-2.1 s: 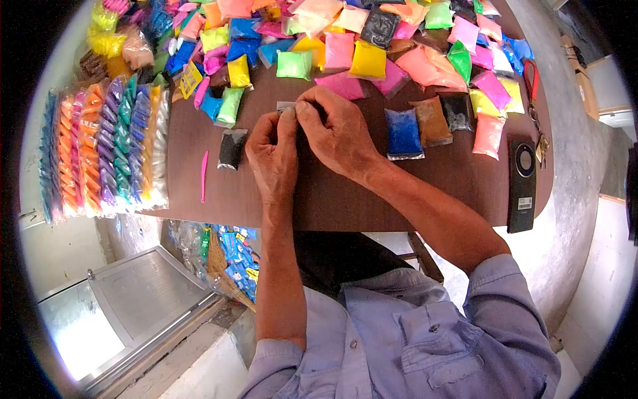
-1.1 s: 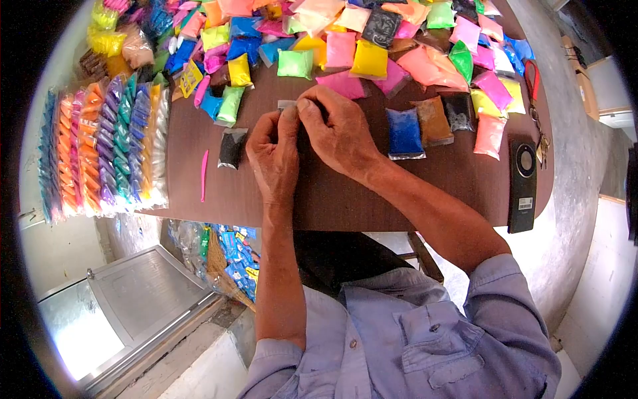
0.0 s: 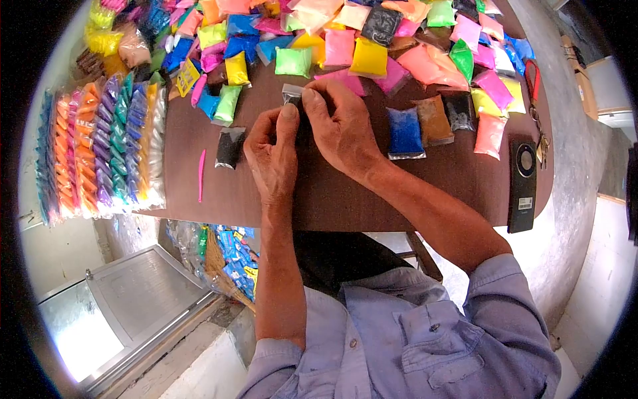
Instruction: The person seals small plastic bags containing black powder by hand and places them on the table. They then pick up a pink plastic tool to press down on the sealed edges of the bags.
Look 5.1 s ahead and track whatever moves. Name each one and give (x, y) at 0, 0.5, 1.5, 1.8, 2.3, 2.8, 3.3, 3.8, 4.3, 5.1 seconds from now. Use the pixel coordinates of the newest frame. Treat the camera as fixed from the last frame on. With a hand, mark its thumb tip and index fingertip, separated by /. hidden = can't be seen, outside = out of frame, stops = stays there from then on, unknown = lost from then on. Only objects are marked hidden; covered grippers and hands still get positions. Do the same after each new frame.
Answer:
small bag of black powder: (298, 110) (295, 113) (311, 175) (307, 178) (309, 184) (311, 185) (312, 180) (315, 176) (311, 172) (317, 160)
left hand: (286, 107)/(294, 112) (282, 108)/(292, 122) (298, 159)/(304, 159) (289, 168)/(294, 164) (295, 173)/(301, 170) (300, 175)/(308, 169) (301, 170)/(307, 165) (304, 170)/(310, 164) (301, 168)/(306, 164) (311, 171)/(314, 164)
right hand: (308, 93)/(308, 98) (300, 99)/(304, 100) (321, 181)/(324, 160) (317, 173)/(319, 158) (318, 174)/(321, 162) (318, 177)/(320, 163) (324, 174)/(327, 159) (323, 172)/(324, 158) (318, 172)/(320, 157) (327, 163)/(325, 146)

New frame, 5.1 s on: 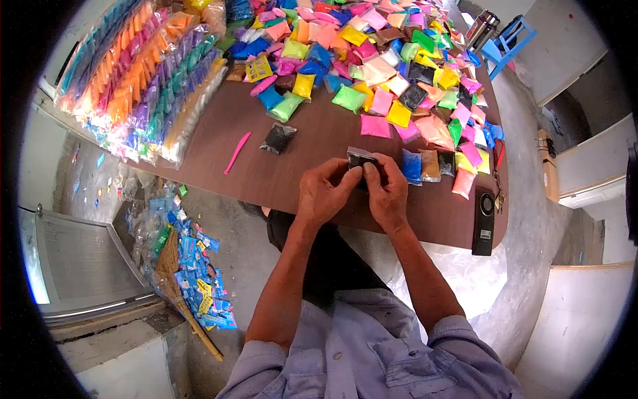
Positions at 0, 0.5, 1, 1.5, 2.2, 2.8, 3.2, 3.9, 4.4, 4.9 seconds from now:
small bag of black powder: (360, 164) (363, 160) (361, 160) (360, 161) (358, 167) (354, 174) (352, 177) (348, 180) (344, 177) (336, 177)
left hand: (355, 170)/(352, 168) (357, 172)/(353, 165) (355, 173)/(353, 163) (351, 170)/(352, 165) (354, 168)/(351, 162) (348, 168)/(349, 168) (351, 171)/(349, 171) (332, 169)/(329, 163) (256, 165)/(247, 158) (240, 153)/(233, 145)
right hand: (370, 165)/(367, 157) (372, 164)/(372, 153) (368, 166)/(369, 154) (367, 166)/(367, 156) (368, 167)/(366, 159) (363, 172)/(360, 168) (363, 173)/(362, 168) (361, 173)/(362, 164) (351, 191)/(354, 163) (334, 202)/(339, 166)

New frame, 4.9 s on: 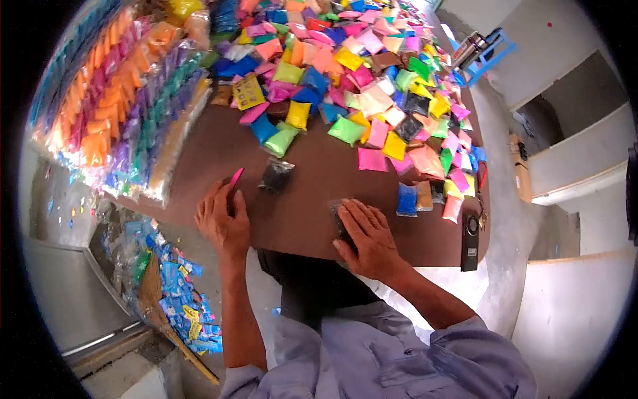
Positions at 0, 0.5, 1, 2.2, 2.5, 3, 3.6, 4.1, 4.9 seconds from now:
small bag of black powder: (341, 218) (347, 217) (357, 223) (374, 237) (377, 237) (374, 235) (372, 235) (375, 233) (377, 233)
pink plastic tool: (233, 183) (235, 185) (228, 202) (364, 228) (370, 225) (367, 235) (365, 234) (376, 232) (360, 234)
left hand: (236, 194)/(228, 185) (237, 197)/(231, 188) (221, 206)/(218, 207) (361, 230)/(355, 228) (365, 226)/(359, 225) (359, 239)/(355, 238) (359, 239)/(355, 236) (370, 236)/(365, 233) (355, 240)/(350, 238)
right hand: (340, 242)/(344, 208) (342, 246)/(345, 214) (351, 247)/(353, 228) (372, 261)/(375, 252) (372, 261)/(375, 251) (372, 258)/(374, 248) (370, 258)/(371, 246) (371, 257)/(373, 246) (369, 253)/(376, 242)

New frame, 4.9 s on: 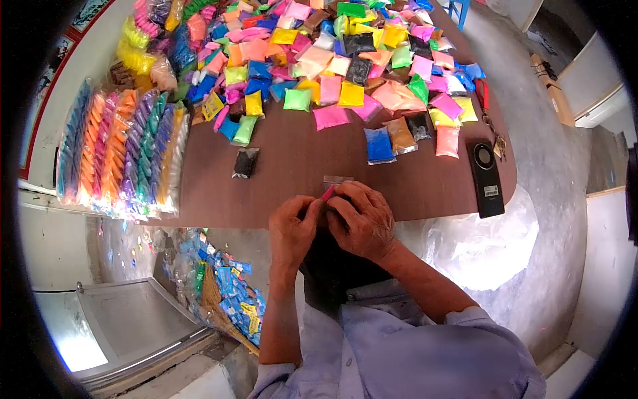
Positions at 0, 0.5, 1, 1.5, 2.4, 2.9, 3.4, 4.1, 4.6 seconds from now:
small bag of black powder: (336, 190) (333, 193) (326, 200) (325, 200) (330, 200) stops
pink plastic tool: (326, 196) (324, 199) (311, 199) (303, 199) (323, 211) (300, 205) (302, 199) (294, 202) (322, 200)
left hand: (318, 202)/(315, 201) (315, 207)/(312, 208) (306, 210)/(304, 210) (302, 211)/(299, 212) (317, 222)/(313, 223) (300, 217)/(297, 217) (303, 211)/(300, 214) (293, 212)/(291, 215) (317, 213)/(314, 213)
right hand: (334, 213)/(335, 199) (335, 209)/(337, 197) (332, 206)/(335, 192) (333, 205)/(336, 191) (344, 216)/(335, 192) (335, 211)/(335, 186) (335, 210)/(339, 189) (335, 210)/(339, 188) (341, 193)/(344, 183)

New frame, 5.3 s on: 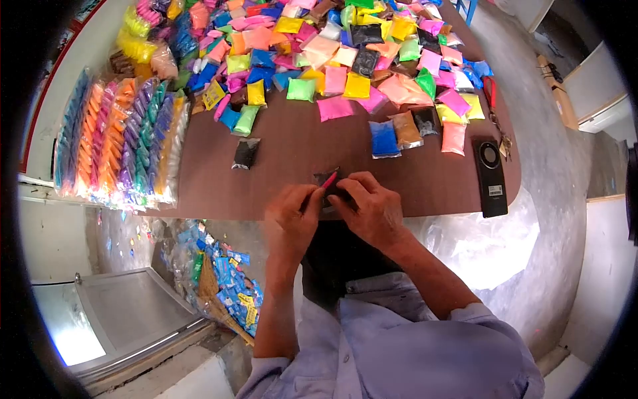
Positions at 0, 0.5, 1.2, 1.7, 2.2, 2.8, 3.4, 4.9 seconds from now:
small bag of black powder: (330, 190) (329, 185) (330, 187) (332, 188) (330, 194) (330, 198) (329, 196) (284, 168)
pink plastic tool: (328, 182) (320, 168) (312, 173) (312, 178) (315, 186) (301, 192) (303, 198) (197, 172)
left hand: (318, 191)/(314, 190) (311, 172)/(305, 171) (305, 182)/(301, 182) (306, 186)/(303, 187) (310, 195)/(306, 196) (300, 201)/(297, 203) (302, 206)/(298, 210) (205, 178)/(206, 183)
right hand: (337, 196)/(343, 184) (338, 197)/(342, 189) (338, 197)/(339, 183) (336, 197)/(339, 181) (336, 198)/(341, 184) (335, 197)/(343, 184) (335, 198)/(345, 188) (287, 189)/(283, 161)

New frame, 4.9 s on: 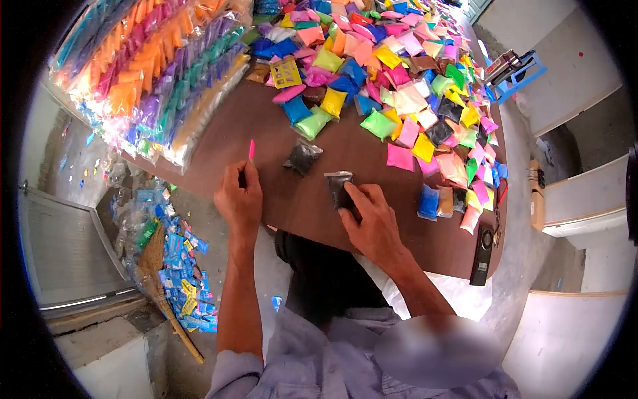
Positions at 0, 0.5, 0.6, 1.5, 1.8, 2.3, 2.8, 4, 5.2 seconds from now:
small bag of black powder: (340, 192) (323, 163) stops
pink plastic tool: (251, 153) (250, 151) (250, 151) (255, 151) (252, 154) (263, 161) (280, 180) stops
small bag of black powder: (439, 133) (439, 133) (439, 133) (440, 131) (441, 142) (390, 222) (392, 214) (384, 234) (391, 221)
left hand: (250, 163)/(247, 167) (250, 161)/(246, 166) (250, 161)/(247, 164) (249, 162)/(247, 162) (249, 164)/(245, 165) (257, 167)/(251, 165) (393, 222)/(382, 215) (390, 230)/(387, 226) (395, 238)/(384, 242)
right hand: (342, 216)/(349, 187) (322, 182)/(333, 159) (321, 180)/(332, 157) (443, 141)/(457, 130) (440, 148)/(450, 139) (401, 235)/(403, 225) (406, 238)/(412, 225) (404, 226)/(401, 224) (411, 224)/(406, 220)

